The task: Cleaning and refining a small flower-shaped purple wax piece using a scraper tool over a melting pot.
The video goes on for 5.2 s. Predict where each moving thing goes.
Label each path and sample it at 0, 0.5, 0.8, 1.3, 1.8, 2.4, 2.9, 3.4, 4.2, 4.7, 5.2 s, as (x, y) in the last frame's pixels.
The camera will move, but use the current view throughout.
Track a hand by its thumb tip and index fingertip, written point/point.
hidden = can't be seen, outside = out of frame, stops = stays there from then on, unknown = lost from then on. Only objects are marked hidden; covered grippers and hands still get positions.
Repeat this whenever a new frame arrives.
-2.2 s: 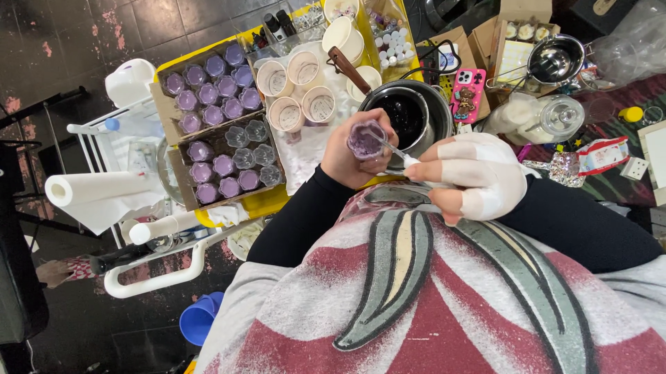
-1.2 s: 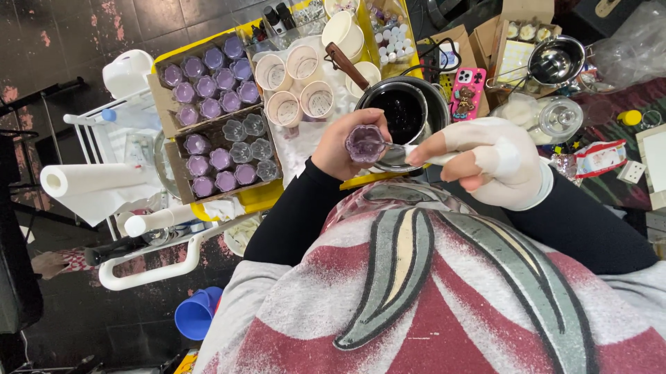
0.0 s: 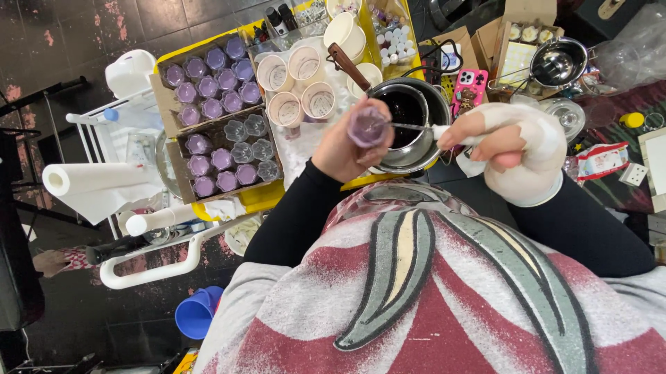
small purple flower-shaped wax cup: (367, 127) (372, 141) (374, 148) (373, 153) (391, 135) (385, 138) (387, 140) (377, 147) (375, 153) (376, 159) (376, 149)
white-handled metal scraper tool: (439, 132) (421, 155) (411, 158) (415, 165) (447, 134) (435, 151) (439, 147) (419, 160) (410, 178) (416, 180) (416, 161)
left hand: (359, 98)/(379, 123) (378, 103)/(385, 131) (379, 105)/(385, 139) (386, 112)/(389, 149) (368, 112)/(395, 119) (377, 100)/(399, 129) (362, 94)/(408, 132) (374, 98)/(391, 137) (385, 105)/(389, 147) (394, 114)/(391, 153) (379, 104)/(384, 137)
right hand: (490, 164)/(482, 154) (451, 208)/(450, 183) (442, 194)/(439, 182) (448, 214)/(449, 194) (497, 164)/(487, 151) (457, 199)/(461, 180) (469, 182)/(470, 171) (445, 213)/(446, 190) (442, 233)/(436, 208) (457, 236)/(449, 208) (443, 206)/(442, 189)

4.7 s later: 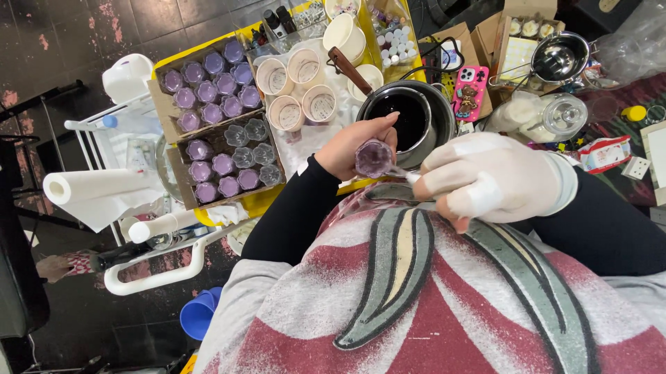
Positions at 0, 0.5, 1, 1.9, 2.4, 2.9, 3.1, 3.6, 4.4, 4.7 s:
small purple flower-shaped wax cup: (374, 158) (373, 148) (376, 131) (378, 109) (351, 108) (353, 123) stops
white-handled metal scraper tool: (413, 179) (414, 160) (433, 132) (445, 119) (448, 116) (429, 121) (431, 118) (438, 115) (440, 119) (434, 123)
left hand: (391, 112)/(389, 151) (376, 102)/(381, 135) (372, 95)/(378, 111) (361, 87)/(369, 96) (325, 88)/(342, 92) (328, 101)/(346, 106) stops
right hand: (455, 235)/(447, 206) (441, 204)/(440, 187) (467, 141)/(466, 143) (511, 101)/(482, 115) (481, 113)/(463, 122) (445, 116)/(441, 129) (451, 114)/(444, 127) (461, 113)/(447, 118) (465, 120)/(458, 131) (455, 127)/(453, 137)

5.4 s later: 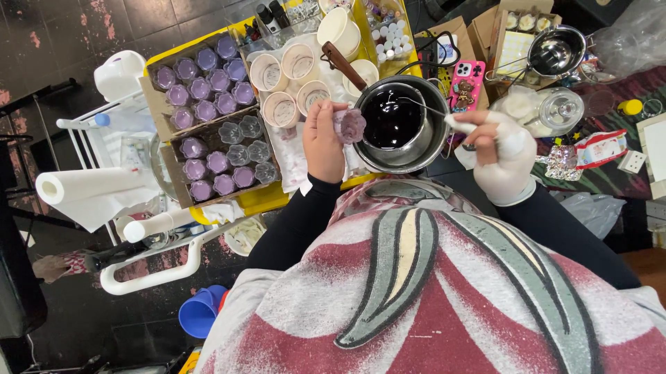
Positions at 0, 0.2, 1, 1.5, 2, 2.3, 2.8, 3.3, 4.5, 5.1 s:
small purple flower-shaped wax cup: (349, 126) (349, 126) (348, 118) (370, 109) (378, 119) (382, 110) (380, 107) (372, 111) (373, 121) (371, 122)
white-handled metal scraper tool: (451, 121) (458, 111) (485, 102) (453, 127) (418, 147) (417, 137) (418, 132) (415, 140) (416, 140) (412, 144)
left hand: (326, 105)/(341, 107) (325, 106)/(342, 108) (331, 110)/(343, 99) (346, 91)/(373, 88) (361, 96)/(381, 84) (362, 83)/(383, 81) (355, 81)/(375, 77) (341, 78)/(376, 87) (352, 81)/(375, 98) (349, 82)/(375, 99)
right hand: (477, 134)/(471, 140) (510, 107)/(488, 123) (499, 92)/(520, 94) (500, 129)/(498, 137) (435, 181)/(435, 177) (442, 174)/(435, 165) (442, 169)/(436, 157) (435, 180)/(435, 171) (439, 171)/(440, 170) (432, 183)/(435, 174)

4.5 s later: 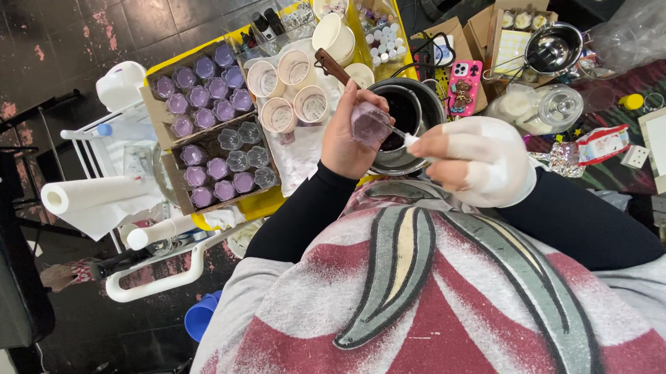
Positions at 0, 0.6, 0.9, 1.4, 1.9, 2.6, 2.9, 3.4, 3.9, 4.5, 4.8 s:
small purple flower-shaped wax cup: (369, 124) (367, 125) (368, 125) (368, 123) (370, 115) (368, 108) (368, 109) (373, 111) stops
left hand: (347, 85)/(370, 101) (344, 86)/(370, 102) (346, 87)/(371, 102) (348, 88)/(371, 104) (348, 83)/(361, 84) (340, 74)/(378, 69) (347, 77)/(372, 81) (353, 73)/(376, 85) (358, 71)/(375, 87) (353, 72)/(370, 88) (352, 72)/(368, 87)
right hand: (434, 171)/(434, 169) (427, 183)/(429, 174) (424, 183)/(426, 176) (429, 185)/(428, 172) (433, 179)/(429, 168) (424, 173)/(426, 161) (429, 175)/(430, 160) (429, 175)/(425, 163) (440, 153)/(436, 150) (455, 141)/(451, 147) (446, 139)/(441, 146)

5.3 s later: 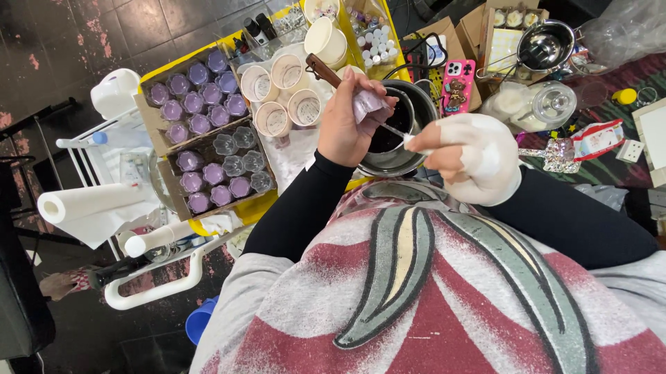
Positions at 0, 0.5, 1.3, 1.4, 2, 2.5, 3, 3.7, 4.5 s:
small purple flower-shaped wax cup: (369, 108) (371, 108) (373, 108) (371, 109) (341, 106) (343, 129) (339, 129) stops
white-handled metal scraper tool: (409, 140) (425, 144) (399, 143) (405, 150) (414, 121) (406, 134) (430, 136) (460, 115) (443, 122)
left hand: (346, 73)/(364, 88) (344, 72)/(366, 87) (343, 69)/(372, 85) (341, 69)/(370, 87) (313, 78)/(342, 81) (318, 103)/(346, 103) (314, 103)/(341, 103) stops
right hand: (441, 164)/(433, 163) (454, 161)/(450, 165) (412, 188)/(415, 173) (421, 194)/(421, 177) (430, 125)/(425, 127) (434, 149)/(424, 149) (457, 144)/(451, 152) (511, 90)/(500, 75) (473, 120)/(466, 128)

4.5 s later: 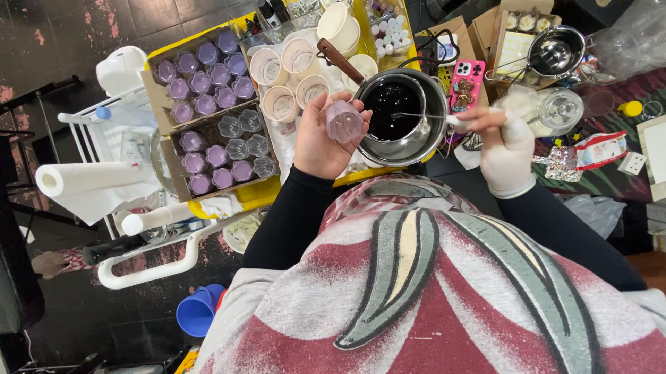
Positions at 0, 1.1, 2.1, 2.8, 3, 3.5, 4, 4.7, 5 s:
small purple flower-shaped wax cup: (344, 123) (371, 108) (382, 107) (381, 111) (382, 112) (382, 111) (381, 117) (383, 111) (392, 110)
white-handled metal scraper tool: (453, 119) (421, 127) (411, 140) (426, 155) (412, 142) (411, 160) (429, 143) (428, 162) (426, 152)
left hand: (321, 94)/(346, 96) (346, 81)/(374, 78) (355, 78)/(383, 77) (354, 81)/(381, 80) (358, 82)/(387, 82) (353, 78)/(392, 89) (352, 79)/(394, 93) (354, 74)/(383, 88) (362, 72)/(396, 87)
right hand: (483, 119)/(476, 127) (446, 147)/(449, 147) (427, 188)/(427, 172) (441, 206)/(446, 186) (425, 186)/(429, 173) (422, 210)/(424, 192) (448, 195)/(451, 172) (444, 208)/(447, 193) (437, 189)/(442, 182)

